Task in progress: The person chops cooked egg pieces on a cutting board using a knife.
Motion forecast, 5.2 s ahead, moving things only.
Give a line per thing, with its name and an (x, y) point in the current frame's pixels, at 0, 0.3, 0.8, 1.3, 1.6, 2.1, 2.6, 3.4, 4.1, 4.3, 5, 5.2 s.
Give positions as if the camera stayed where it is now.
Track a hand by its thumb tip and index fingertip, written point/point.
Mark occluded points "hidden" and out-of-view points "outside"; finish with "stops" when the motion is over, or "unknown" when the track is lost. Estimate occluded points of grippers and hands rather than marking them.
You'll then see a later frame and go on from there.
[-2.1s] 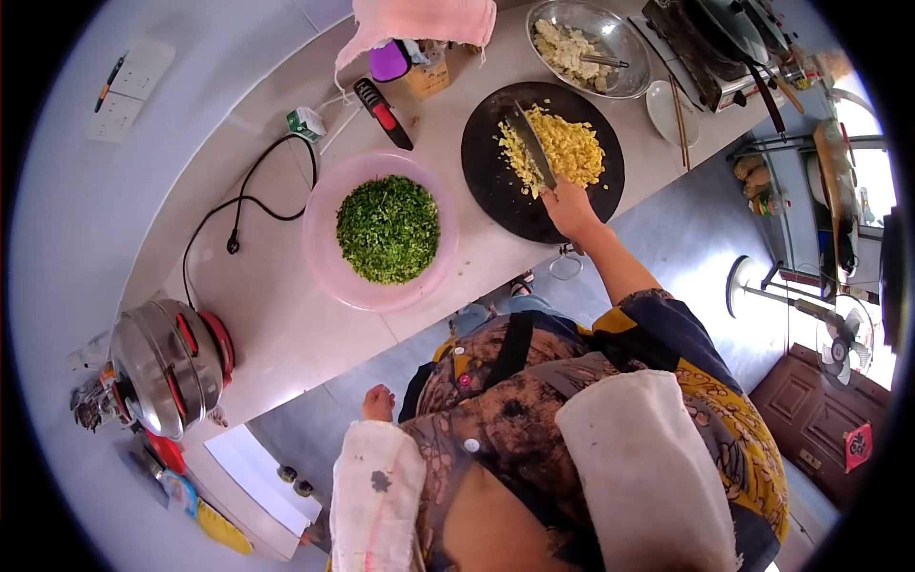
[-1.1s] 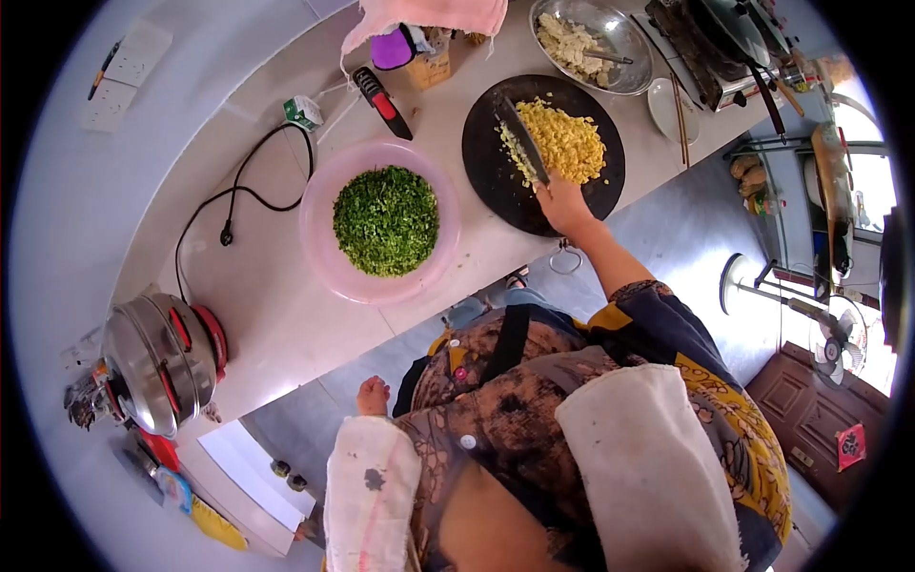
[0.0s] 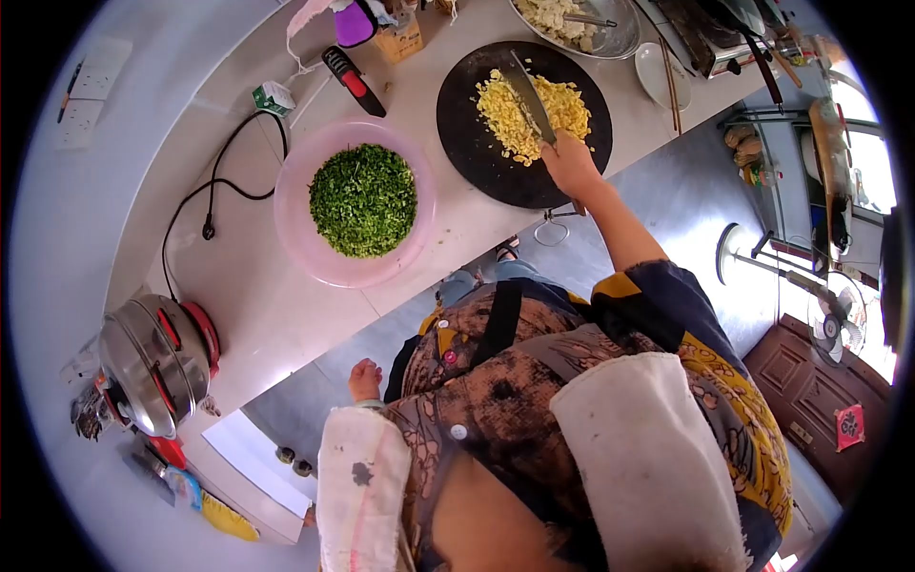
kitchen knife: (532, 100) (520, 121) (513, 121) (538, 102) (536, 102) (521, 102) (586, 76) (556, 96) (542, 107) (546, 100) stops
left hand: (370, 362)/(369, 358) (369, 359)/(367, 356) (364, 357)/(362, 354) (364, 356)/(364, 354) (366, 351)/(365, 348) (375, 359)/(375, 355) (397, 362)/(395, 357) (423, 362)/(419, 360) (424, 365)/(420, 362) (419, 371)/(417, 368) stops
right hand: (541, 144)/(556, 148) (529, 164)/(541, 167) (521, 161)/(535, 162) (550, 145)/(562, 147) (550, 144)/(562, 147) (542, 140)/(550, 136) (613, 106)/(618, 104) (587, 124)/(593, 121) (574, 135)/(576, 131) (584, 133)/(587, 129) (571, 133)/(576, 129) (579, 133)/(583, 129)

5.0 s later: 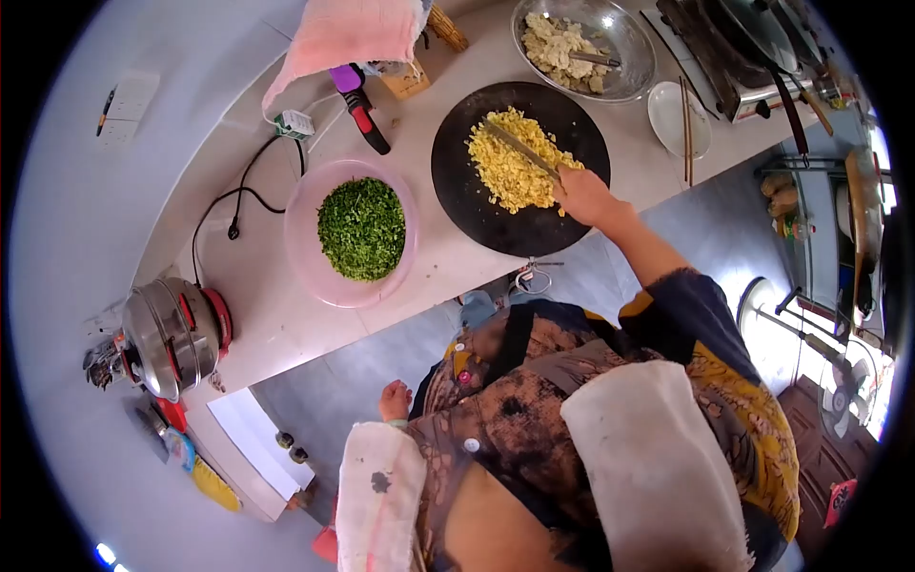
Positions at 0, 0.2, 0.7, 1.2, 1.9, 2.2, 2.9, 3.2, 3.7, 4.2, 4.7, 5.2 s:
kitchen knife: (526, 153) (521, 151) (514, 174) (518, 160) (545, 135) (544, 136) (529, 156) (520, 184) (516, 191) (510, 181) (493, 179) (498, 174)
right hand: (557, 184)/(565, 180) (557, 187)/(565, 182) (546, 200)/(555, 195) (555, 192)/(562, 188) (574, 174)/(584, 171) (573, 169)/(580, 165) (562, 186)/(571, 183) (558, 209)/(566, 203) (556, 216)/(561, 209) (546, 206)/(553, 201) (530, 209)/(538, 202) (532, 203)/(540, 197)

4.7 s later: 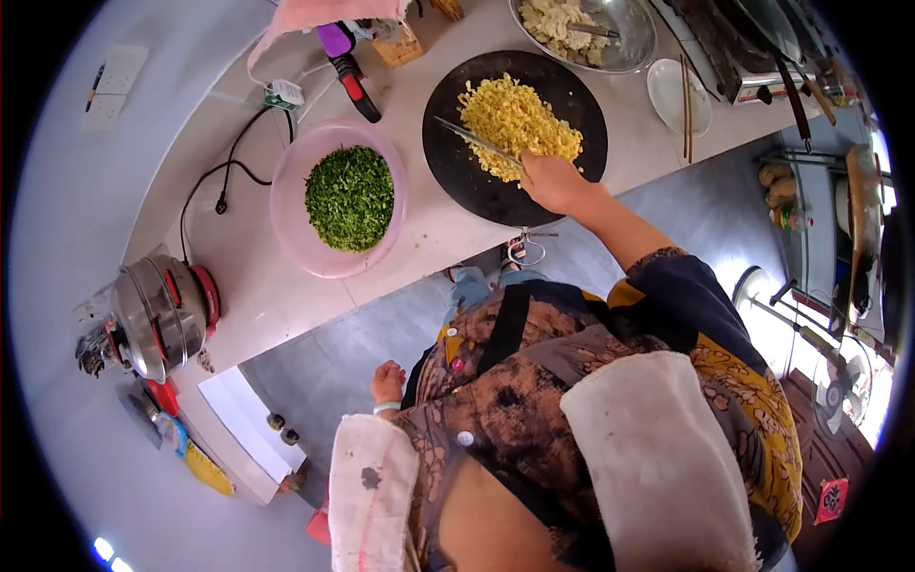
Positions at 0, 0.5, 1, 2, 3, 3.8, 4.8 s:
kitchen knife: (486, 144) (491, 139) (493, 152) (513, 131) (513, 109) (487, 94) (468, 102)
left hand: (396, 363)/(393, 360) (394, 367)/(392, 363) (397, 368)/(396, 365) (394, 362)/(392, 359) (394, 359)/(392, 356) (369, 349)/(369, 345) (336, 338)/(337, 334)
right hand: (523, 175)/(532, 169) (526, 169)/(534, 164) (533, 182)/(540, 176) (549, 160)/(558, 156) (544, 148)/(554, 144) (496, 143)/(508, 148) (474, 148)/(488, 145)

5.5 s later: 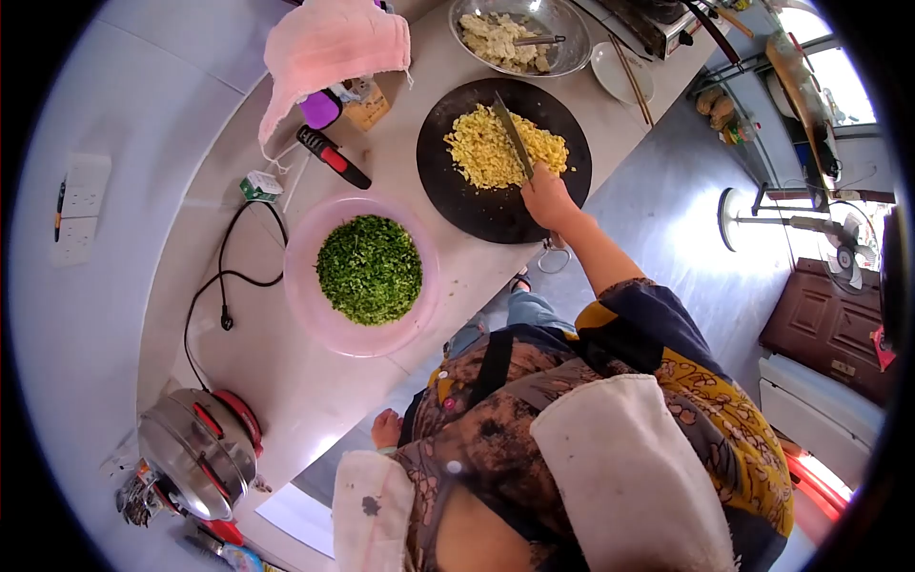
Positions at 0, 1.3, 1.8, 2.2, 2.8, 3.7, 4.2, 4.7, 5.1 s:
kitchen knife: (515, 140) (474, 141) (473, 143) (466, 142) (486, 141) (504, 130) (514, 125) (496, 137) (505, 143)
right hand: (525, 181)/(537, 179) (493, 188)/(503, 182) (491, 184)/(502, 180) (484, 181)/(495, 178) (498, 186)/(510, 185) (509, 179)/(521, 181) (520, 175)/(533, 176) (506, 181)/(517, 178) (515, 190)/(524, 184)

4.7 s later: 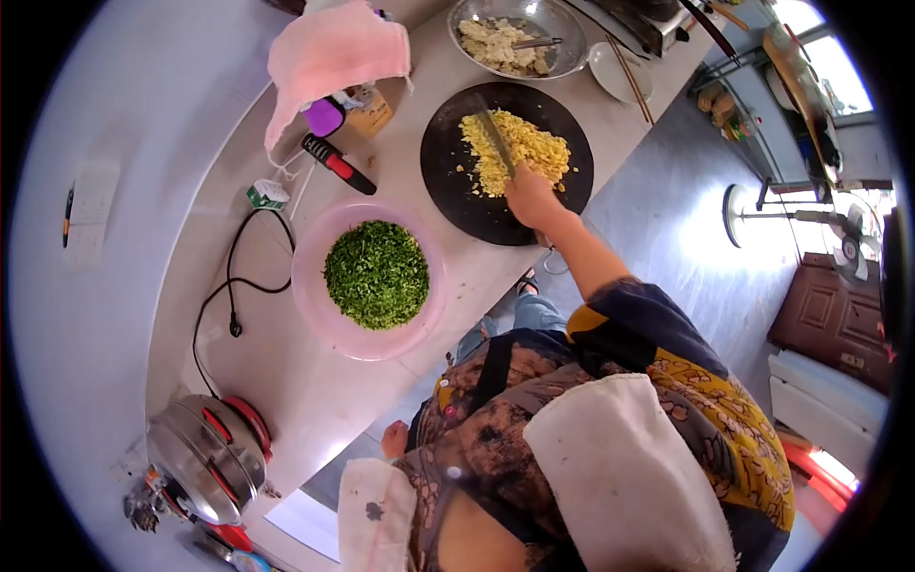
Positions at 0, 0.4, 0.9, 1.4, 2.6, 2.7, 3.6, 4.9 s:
kitchen knife: (497, 140) (507, 146) (577, 151) (562, 151) (508, 133) (504, 138) (491, 144) (537, 124)
right hand: (509, 183)/(520, 180) (518, 191)/(527, 185) (577, 195)/(587, 195) (550, 192)/(562, 200) (518, 178)/(529, 177) (514, 179)/(525, 179) (503, 191)/(515, 189) (552, 163)/(564, 163)

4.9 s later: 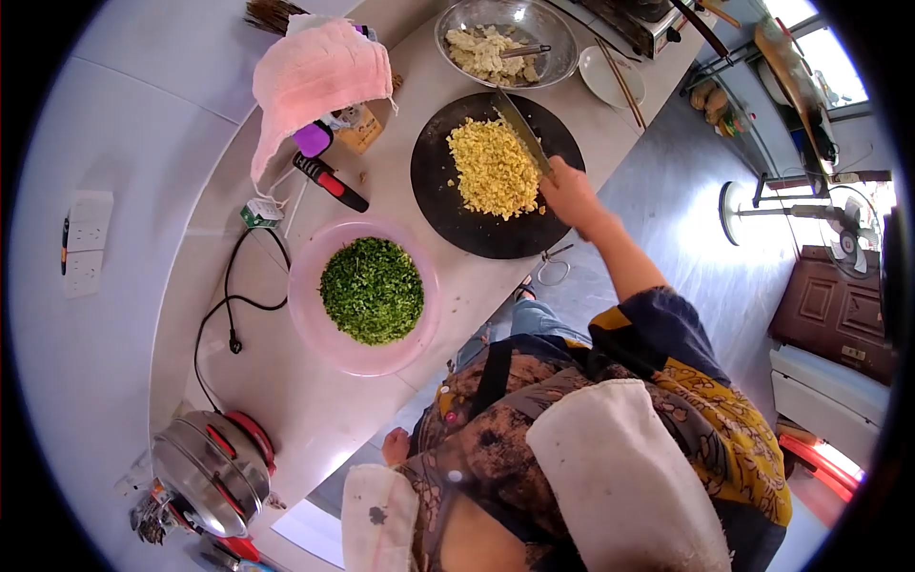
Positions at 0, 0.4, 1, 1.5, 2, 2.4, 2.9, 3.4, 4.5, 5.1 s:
kitchen knife: (526, 137) (521, 121) (512, 153) (500, 161) (496, 166) (498, 172) (519, 149) (524, 163) (519, 184) (514, 181)
left hand: (401, 431)/(407, 438) (416, 434)/(423, 439) (435, 428)/(434, 426) (439, 432)/(438, 431) (431, 432)/(433, 429) (430, 431)/(434, 427) (427, 426)/(432, 424) (429, 430)/(433, 425) (438, 426)/(438, 422) (448, 423)/(446, 420)
right hand: (542, 176)/(554, 175) (554, 150)/(563, 144) (547, 180)/(553, 172) (537, 202)/(541, 192) (532, 197)/(537, 188) (536, 202)/(542, 196) (554, 181)/(560, 175) (557, 203)/(563, 196) (550, 219)/(556, 211) (545, 217)/(553, 210)

